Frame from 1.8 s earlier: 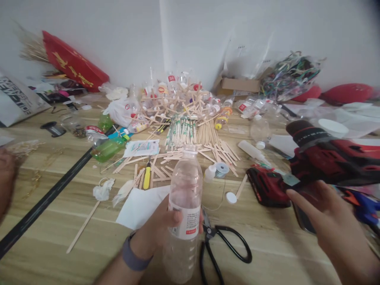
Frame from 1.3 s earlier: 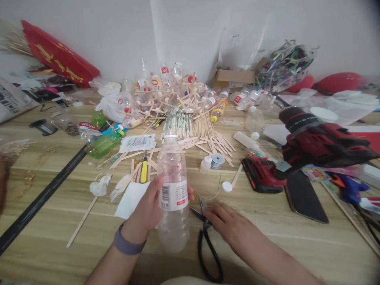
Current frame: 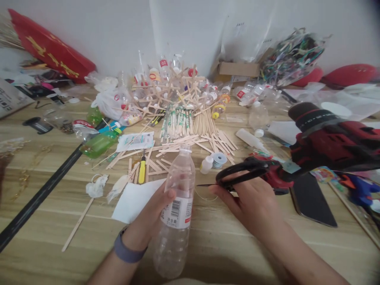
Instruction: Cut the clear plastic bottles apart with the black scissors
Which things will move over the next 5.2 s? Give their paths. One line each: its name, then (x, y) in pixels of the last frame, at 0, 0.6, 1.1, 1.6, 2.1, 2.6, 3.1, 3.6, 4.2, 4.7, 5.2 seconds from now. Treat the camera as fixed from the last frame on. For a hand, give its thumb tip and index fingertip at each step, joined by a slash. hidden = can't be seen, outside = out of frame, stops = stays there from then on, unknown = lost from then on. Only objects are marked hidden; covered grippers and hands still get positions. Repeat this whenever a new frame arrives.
clear plastic bottle with white and red label: (177, 211) (178, 218) (178, 220) (178, 219) (180, 219) (179, 223) (180, 221) (184, 207) (185, 196) (180, 206) (173, 218)
black scissors: (236, 176) (232, 179) (228, 181) (222, 177) (220, 180) (225, 188) (221, 182) (217, 182) (215, 192) (232, 195) (205, 207)
left hand: (177, 187)/(187, 176) (180, 190)/(193, 193) (181, 189)/(194, 194) (184, 194)/(194, 184) (185, 203)/(192, 180) (182, 198)/(196, 184) (185, 202)/(194, 180) (190, 212)/(188, 176) (194, 218)/(179, 176) unknown
right hand: (214, 184)/(216, 181) (207, 183)/(216, 182) (204, 190)/(216, 184) (202, 192)/(217, 187) (204, 195)/(220, 194) (205, 195)/(214, 189) (204, 197)/(215, 189) (202, 193)/(216, 196) (200, 193)/(217, 206) (208, 200)/(225, 206) (188, 217)/(206, 215)

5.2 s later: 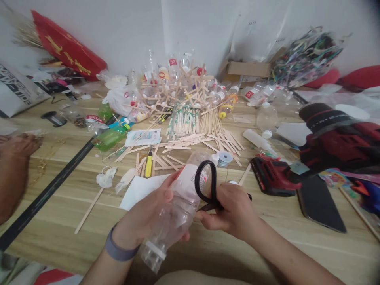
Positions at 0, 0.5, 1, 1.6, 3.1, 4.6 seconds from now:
clear plastic bottle with white and red label: (180, 209) (185, 190) (183, 189) (185, 191) (183, 188) (183, 186)
black scissors: (213, 196) (217, 191) (218, 184) (214, 194) (219, 189) (212, 190)
left hand: (177, 188)/(189, 171) (181, 185)/(188, 176) (178, 182)/(191, 181) (183, 185)/(189, 182) (182, 184)/(188, 181) (185, 192)/(184, 167)
right hand: (195, 208)/(211, 208) (204, 202)/(209, 196) (201, 197)/(210, 191) (206, 192)/(219, 199) (206, 204)/(213, 200) (199, 201)/(215, 207)

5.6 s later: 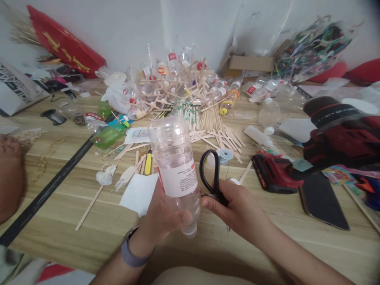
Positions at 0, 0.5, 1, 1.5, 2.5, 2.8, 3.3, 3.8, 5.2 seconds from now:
clear plastic bottle with white and red label: (178, 173) (160, 170) (146, 225) (162, 234) (171, 222) (174, 219) (175, 223) (177, 224) (185, 201)
black scissors: (214, 188) (217, 192) (217, 187) (217, 188) (217, 187) (223, 177) (226, 179) (222, 181) (222, 200)
left hand: (193, 217)/(189, 175) (196, 218)/(189, 176) (145, 174)/(182, 177) (177, 198)/(194, 178) unknown
right hand: (202, 198)/(209, 201) (198, 194)/(217, 206) (204, 205)/(221, 205) (205, 199)/(222, 198) (200, 187)/(223, 202) (206, 183)/(217, 196) (208, 191)/(215, 186) (207, 191)/(218, 189) (205, 200)/(214, 214)

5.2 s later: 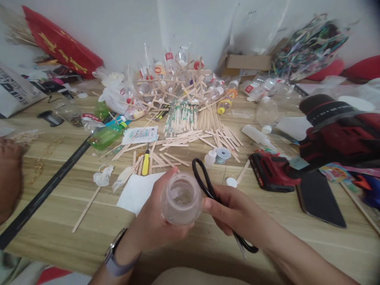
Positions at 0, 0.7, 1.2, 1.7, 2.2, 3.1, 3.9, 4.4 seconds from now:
clear plastic bottle with white and red label: (181, 201) (176, 204) (179, 208) (182, 213) (182, 202) (180, 189) (179, 184) (180, 186)
black scissors: (217, 199) (218, 193) (217, 205) (217, 193) (209, 194) (210, 196) (209, 198) (212, 191)
left hand: (190, 218)/(176, 170) (190, 218)/(182, 176) unknown
right hand: (199, 200)/(209, 214) (203, 205)/(211, 205) (200, 209)/(213, 219) (198, 200)/(220, 209) (194, 215)/(208, 207) (194, 203)/(208, 211) (196, 200)/(203, 214) (200, 199)/(208, 200)

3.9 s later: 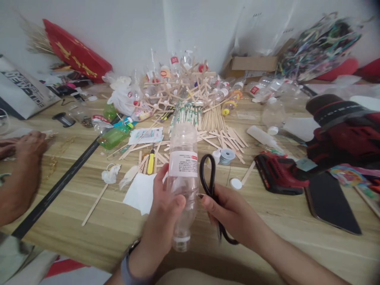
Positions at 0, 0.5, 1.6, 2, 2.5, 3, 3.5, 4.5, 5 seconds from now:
clear plastic bottle with white and red label: (183, 182) (184, 184) (182, 179) (184, 183) (183, 179) (180, 175) (182, 187) (171, 171) (159, 179)
black scissors: (213, 196) (216, 190) (214, 198) (215, 186) (213, 193) (220, 214) (214, 191) (216, 201) (216, 191)
left hand: (183, 191)/(167, 165) (186, 186)/(169, 166) (191, 192)/(163, 165) (188, 189)/(168, 164) (189, 192)/(166, 164) (188, 198)/(159, 166) (183, 190)/(192, 183) (190, 203)/(182, 181) (191, 220)/(180, 175)
right hand: (200, 196)/(207, 212) (203, 196)/(211, 199) (196, 192)/(210, 209) (202, 194)/(213, 205) (197, 190)/(212, 208) (197, 188)/(211, 216) (201, 197)/(211, 210) (197, 195)/(213, 215) (202, 202)/(214, 208)

